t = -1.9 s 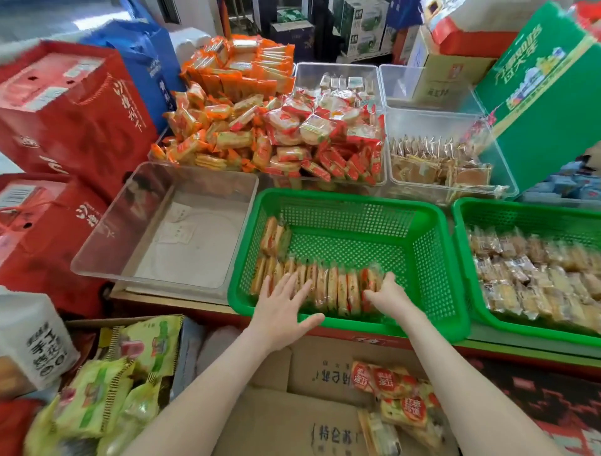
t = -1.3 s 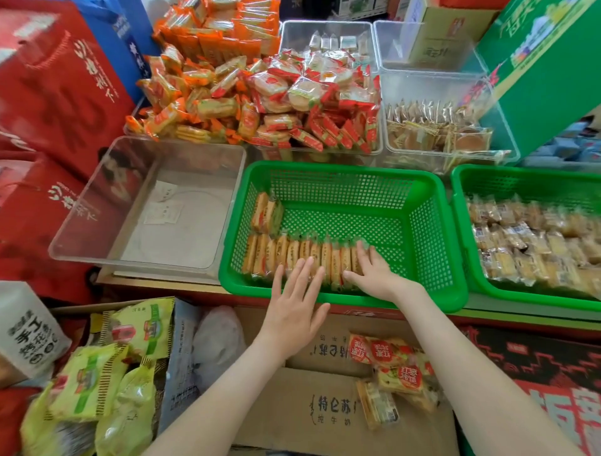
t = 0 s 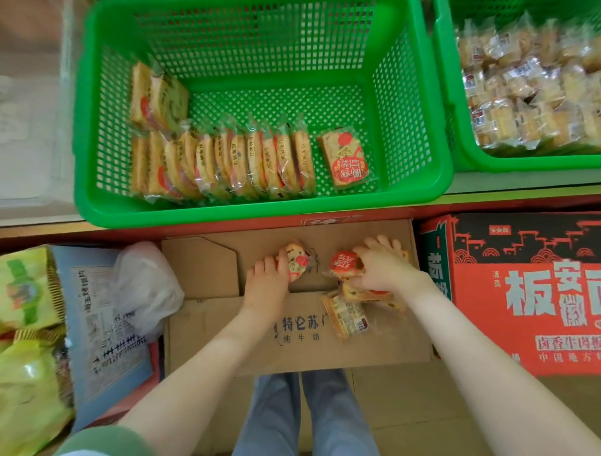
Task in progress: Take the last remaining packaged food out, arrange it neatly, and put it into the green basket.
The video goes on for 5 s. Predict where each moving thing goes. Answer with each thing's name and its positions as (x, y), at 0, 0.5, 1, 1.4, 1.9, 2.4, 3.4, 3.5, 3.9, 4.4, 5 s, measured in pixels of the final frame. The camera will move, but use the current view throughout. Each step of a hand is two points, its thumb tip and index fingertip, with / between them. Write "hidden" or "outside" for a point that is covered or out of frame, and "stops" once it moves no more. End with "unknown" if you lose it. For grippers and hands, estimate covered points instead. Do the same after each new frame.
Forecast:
red-label wrapped biscuit: (345, 158) (345, 158) (345, 158) (345, 158) (345, 147) (314, 147) (331, 156) stops
red-label wrapped biscuit: (295, 261) (300, 246) (274, 96) (232, 117) (234, 113) (245, 115) (366, 121) (356, 125) (366, 112) (342, 138) (332, 163)
red-label wrapped biscuit: (348, 264) (320, 229) (359, 103) (318, 147) (325, 146) (312, 153) stops
left hand: (283, 286)/(277, 250) (310, 269)/(307, 245) (287, 122)/(263, 101) (245, 136)/(221, 117) (245, 131)/(223, 113) (253, 134)/(233, 111) (318, 172)/(324, 135) (316, 171)/(325, 130) (322, 174)/(328, 137) (311, 167)/(310, 115) (293, 159)/(294, 119)
right hand: (349, 278)/(353, 245) (316, 261)/(304, 220) (349, 87)/(339, 114) (311, 139)/(326, 140) (313, 142)/(355, 110) (285, 172)/(315, 112) (379, 111)/(371, 122) (373, 108)/(359, 126) (384, 97)/(381, 106) (304, 148)/(337, 93) (313, 167)/(331, 119)

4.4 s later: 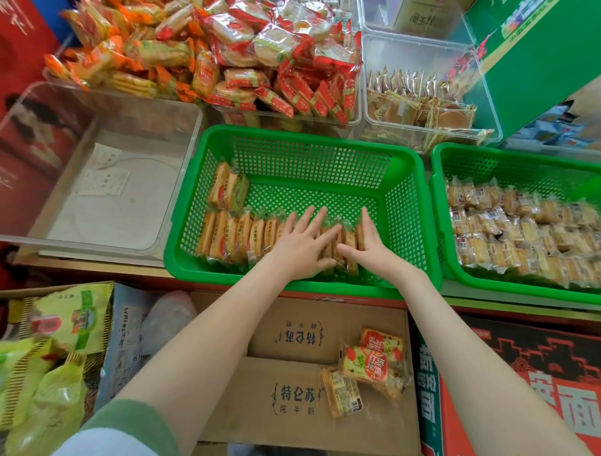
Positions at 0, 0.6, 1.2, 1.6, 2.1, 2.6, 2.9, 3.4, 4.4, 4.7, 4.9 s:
red-label wrapped biscuit: (362, 241) (351, 256) (364, 252) stops
red-label wrapped biscuit: (364, 364) (364, 364) (364, 364) (364, 364) (356, 360) (342, 311) (347, 312) (371, 248) (375, 252) stops
red-label wrapped biscuit: (382, 345) (382, 345) (382, 345) (382, 345) (382, 345) (382, 345) (382, 345) (382, 345) (374, 342) (396, 237) (385, 245)
small clear-wrapped cake with brown label: (347, 393) (347, 393) (347, 393) (352, 395) (310, 380) (310, 301) (306, 296) (283, 365) (273, 373) stops
left hand: (337, 258)/(340, 221) (323, 249)/(327, 220) (342, 391)/(356, 353) (353, 406)/(350, 347) (326, 396)/(306, 347) (334, 319)/(334, 303) (321, 296)/(329, 294) (288, 379)/(268, 348) (337, 339)/(347, 322) (322, 269)/(310, 234) (324, 271)/(309, 240)
right hand: (333, 244)/(361, 208) (336, 257)/(354, 224) (381, 361)/(385, 319) (363, 379)/(364, 339) (347, 381)/(352, 350) (323, 334)/(333, 285) (348, 319)/(339, 294) (367, 257)/(378, 251) (362, 372)/(369, 322) (372, 257)/(396, 230) (374, 254)/(390, 248)

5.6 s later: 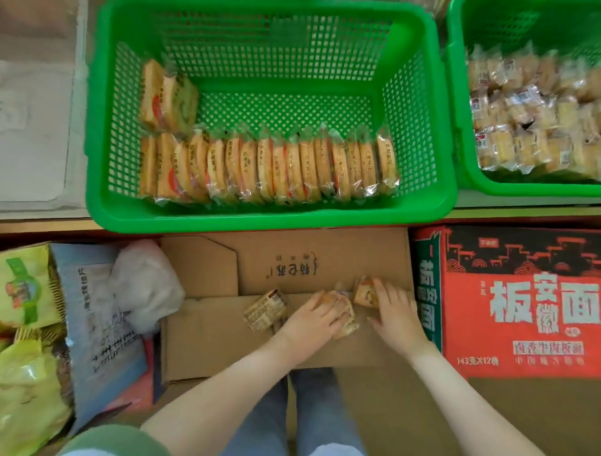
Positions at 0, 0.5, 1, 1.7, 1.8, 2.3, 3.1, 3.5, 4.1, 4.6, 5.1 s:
clear-wrapped golden biscuit: (368, 293) (382, 305) (299, 287) (222, 88) (216, 85) (198, 90) (217, 100) stops
clear-wrapped golden biscuit: (342, 314) (351, 309) (272, 286) (206, 95) (198, 88) (186, 94) (197, 95) (197, 95) (197, 95) (197, 95) hidden
small clear-wrapped cake with brown label: (265, 310) (265, 310) (265, 310) (265, 310) (265, 310) (265, 310) (265, 316) (385, 313) outside outside outside
left hand: (310, 346)/(333, 320) (346, 327)/(349, 286) (276, 294)/(290, 263) (124, 116)/(87, 64) (119, 112)/(87, 61) (112, 120)/(85, 64) (199, 343)/(212, 305) (334, 343)/(348, 309) (585, 253)/(582, 218) (595, 163)/(559, 136) outside/(561, 138)
right hand: (371, 317)/(378, 277) (371, 318)/(386, 290) (264, 323)/(279, 238) (192, 98)/(229, 85) (175, 91)/(218, 76) (175, 114)/(191, 71) (271, 321)/(258, 290) (382, 337)/(390, 291) outside outside outside

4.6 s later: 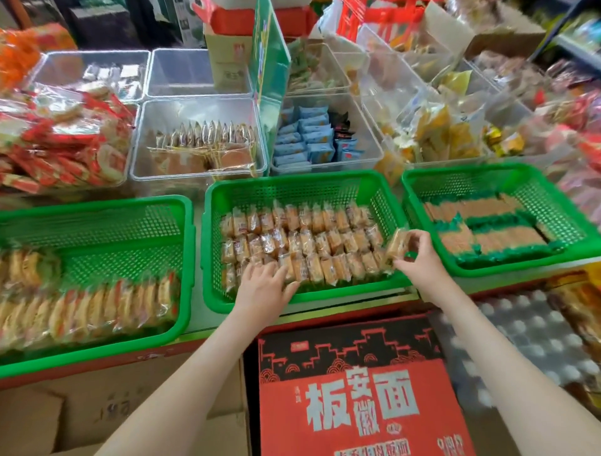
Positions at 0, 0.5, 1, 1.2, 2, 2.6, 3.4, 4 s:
small clear-wrapped cake with brown label: (399, 245) (404, 250) (402, 252) (399, 254) (385, 257) (388, 258) (377, 261) (370, 265)
left hand: (296, 280)/(286, 261) (310, 271)/(296, 260) (383, 272)/(379, 243) (380, 270)/(375, 243) (380, 269)/(373, 241) (389, 266)/(383, 234) (357, 266)/(358, 238) (366, 264)/(361, 241)
right hand: (392, 261)/(403, 236) (409, 260)/(402, 231) (401, 260)/(397, 236) (399, 261)/(394, 235) (383, 266)/(377, 241) (393, 266)/(384, 228) (382, 268)/(369, 243) (375, 269)/(364, 236)

